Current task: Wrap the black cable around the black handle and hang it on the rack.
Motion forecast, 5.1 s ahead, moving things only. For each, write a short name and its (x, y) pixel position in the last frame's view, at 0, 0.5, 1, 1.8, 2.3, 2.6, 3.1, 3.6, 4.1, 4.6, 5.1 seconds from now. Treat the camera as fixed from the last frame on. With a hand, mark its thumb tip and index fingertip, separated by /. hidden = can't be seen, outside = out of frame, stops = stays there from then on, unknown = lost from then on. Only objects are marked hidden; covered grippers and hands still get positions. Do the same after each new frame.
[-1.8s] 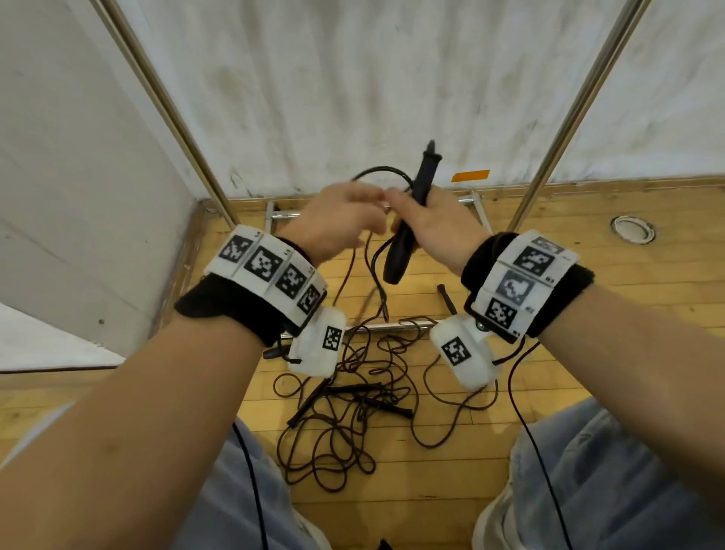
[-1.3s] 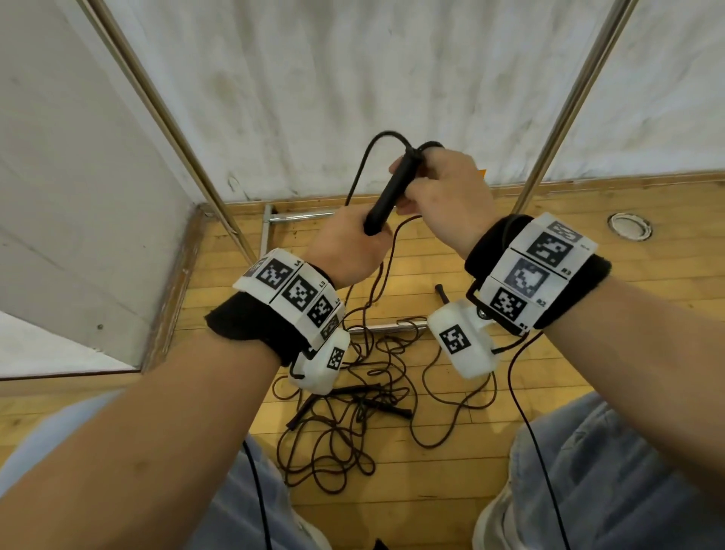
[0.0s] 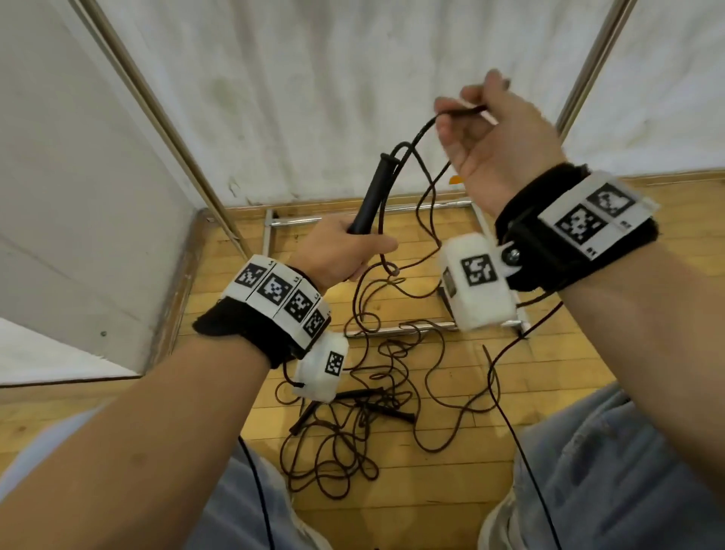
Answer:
black jump rope with black handles: (372, 204) (303, 145) (359, 194) (326, 154) (322, 180) (374, 200) (349, 175) (386, 217) (385, 202) (383, 189) (321, 144)
left hand: (397, 239)/(380, 248) (340, 154)/(339, 171) (389, 218)/(382, 230) (361, 161)/(361, 182) (350, 193)/(344, 211) (401, 236)/(395, 242) (374, 192)/(371, 206) (403, 257)/(389, 244) (390, 232)/(389, 223) (380, 228)/(374, 204) (345, 163)/(343, 168)
right hand: (488, 76)/(463, 97) (352, 308)/(353, 318) (405, 137)/(400, 163) (371, 285)/(349, 267) (392, 202)/(389, 219) (430, 140)/(429, 152) (377, 272)/(377, 291) (453, 138)/(439, 144) (443, 113)/(430, 178) (438, 108)/(434, 145) (382, 200)/(369, 225)

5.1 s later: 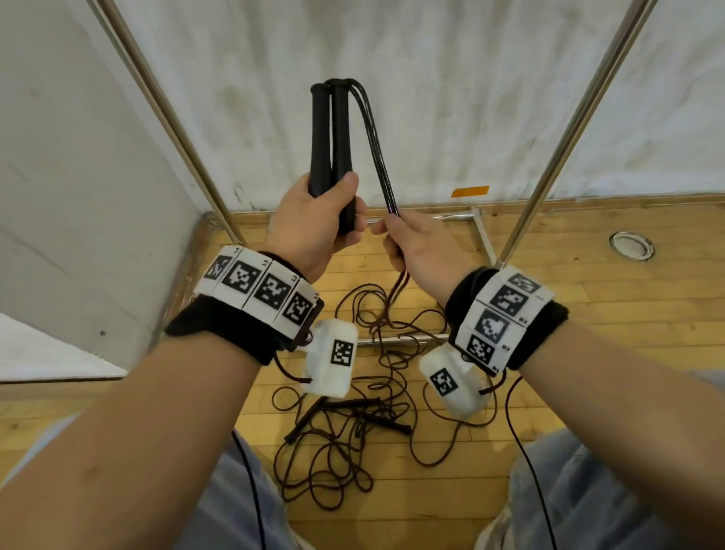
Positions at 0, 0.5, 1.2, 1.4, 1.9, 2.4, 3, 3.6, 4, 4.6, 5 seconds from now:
black jump rope with black handles: (332, 156) (318, 159) (266, 167) (271, 174) (353, 258) (389, 279) (381, 214) (332, 206) (335, 217) (346, 259) (393, 275)
left hand: (355, 176)/(352, 181) (344, 177)/(347, 185) (296, 183)/(293, 188) (284, 197)/(274, 188) (363, 290)/(329, 288) (362, 300)/(379, 279) (376, 263)/(366, 227) (336, 245)/(322, 223) (337, 261)/(331, 233) (334, 273)/(325, 259) (373, 301)/(370, 284)
right hand: (389, 213)/(375, 237) (372, 239)/(355, 266) (347, 276)/(362, 313) (368, 273)/(380, 288) (383, 206)/(394, 228) (400, 206)/(431, 221) (377, 242)/(394, 281) (357, 257)/(373, 279) (341, 265)/(355, 296) (359, 250)/(376, 271) (385, 217)/(420, 242)

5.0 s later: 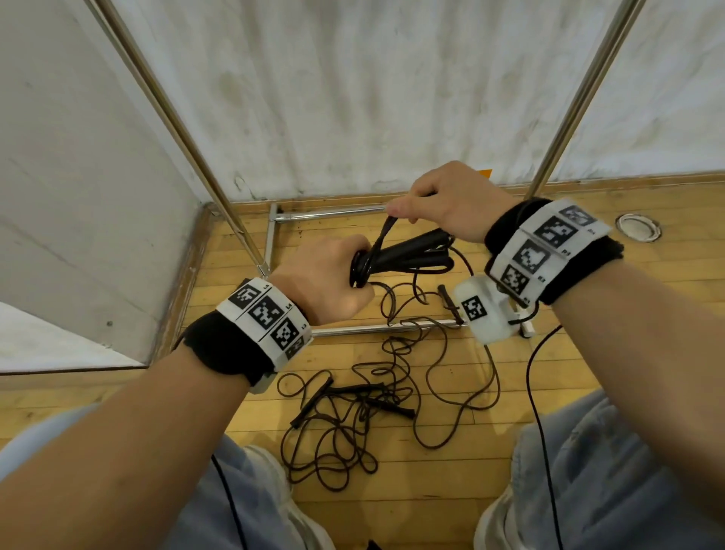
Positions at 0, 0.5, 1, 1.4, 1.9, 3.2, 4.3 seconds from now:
black jump rope with black handles: (391, 259) (388, 211) (360, 175) (337, 178) (361, 231) (396, 229) (348, 159)
left hand: (372, 285)/(368, 268) (376, 245)/(380, 231) (364, 214)/(350, 197) (338, 209)/(332, 191) (348, 250)/(339, 251) (391, 251)/(377, 240) (345, 178)/(341, 161)
right hand: (382, 200)/(417, 225) (380, 221)/(387, 242) (366, 236)/(355, 230) (361, 218)/(363, 251) (341, 246)/(367, 279) (400, 227)/(394, 241) (365, 219)/(364, 243)

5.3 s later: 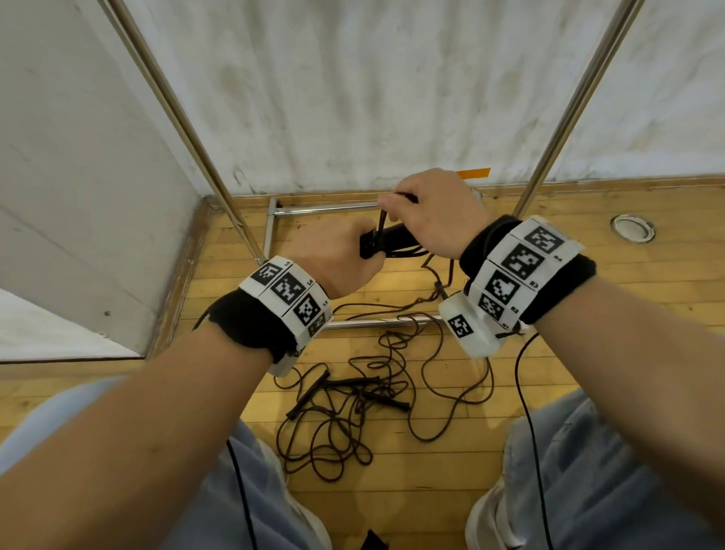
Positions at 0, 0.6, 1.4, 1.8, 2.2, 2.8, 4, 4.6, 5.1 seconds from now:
black jump rope with black handles: (385, 239) (404, 212) (360, 168) (354, 188) (361, 238) (393, 245) (359, 171) (368, 219) (367, 239)
left hand: (381, 247)/(370, 249) (400, 227)/(401, 212) (366, 181)/(359, 168) (351, 197)/(338, 178) (365, 246)/(358, 234) (406, 258)/(385, 247) (366, 176)/(354, 160) (366, 236)/(354, 212) (377, 252)/(370, 244)
right hand: (377, 190)/(398, 220) (416, 189)/(403, 194) (374, 211)/(369, 237) (377, 223)/(367, 240) (368, 230)/(380, 254) (373, 197)/(409, 215) (366, 215)/(350, 223) (380, 249)/(396, 255) (373, 220)/(382, 233)

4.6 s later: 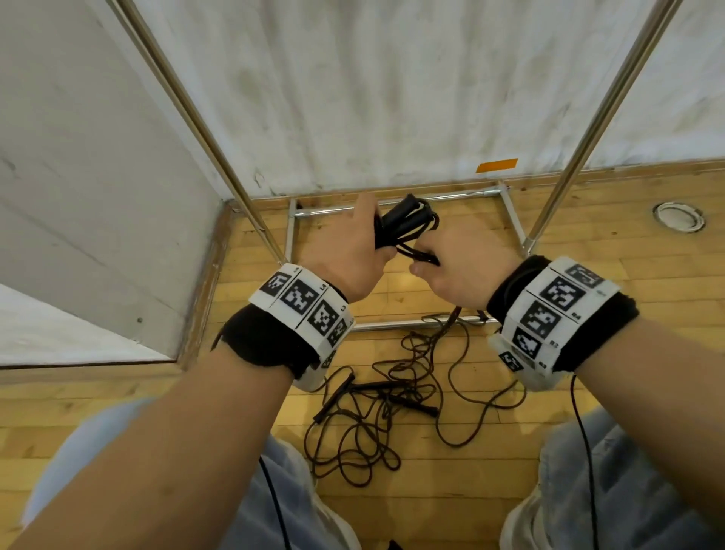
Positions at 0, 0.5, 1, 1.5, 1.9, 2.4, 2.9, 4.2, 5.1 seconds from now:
black jump rope with black handles: (393, 226) (393, 247) (430, 240) (421, 199) (402, 174) (389, 195) (385, 227) (412, 208) (390, 179)
left hand: (392, 244)/(378, 219) (403, 260)/(395, 251) (451, 254)/(444, 221) (437, 212)/(416, 209) (417, 185)/(400, 165) (397, 205)/(378, 178) (394, 239)/(377, 218) (433, 217)/(404, 208) (404, 179)/(387, 167)
right hand: (407, 257)/(424, 263) (400, 228)/(408, 240) (417, 206)/(438, 216) (433, 200)/(429, 205) (414, 205)/(409, 216) (408, 212)/(404, 241) (400, 236)/(414, 259) (426, 193)/(411, 198) (390, 231)/(407, 249)

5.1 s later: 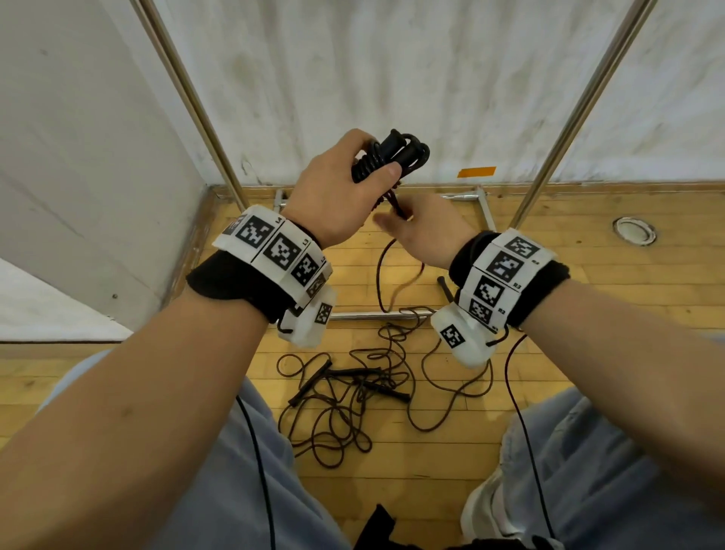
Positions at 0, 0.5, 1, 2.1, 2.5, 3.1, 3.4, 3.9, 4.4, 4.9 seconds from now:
black jump rope with black handles: (379, 161) (356, 178) (382, 226) (387, 175) (377, 176) (361, 195) (388, 223) (400, 214) (410, 192) (378, 164)
left hand: (393, 160)/(377, 149) (360, 188)/(343, 163) (391, 240)/(391, 225) (404, 181)/(382, 167) (394, 182)/(371, 163) (375, 206)/(354, 188) (406, 237)/(396, 219) (432, 220)/(422, 210) (435, 193)/(420, 196) (397, 155)/(382, 181)
right hand: (377, 211)/(391, 229) (375, 197)/(396, 228) (384, 205)/(395, 219) (404, 191)/(399, 217) (391, 199)/(386, 212) (392, 208)/(397, 217) (394, 202)/(403, 212) (394, 186)/(404, 188) (415, 145)/(405, 173) (393, 189)/(385, 207)

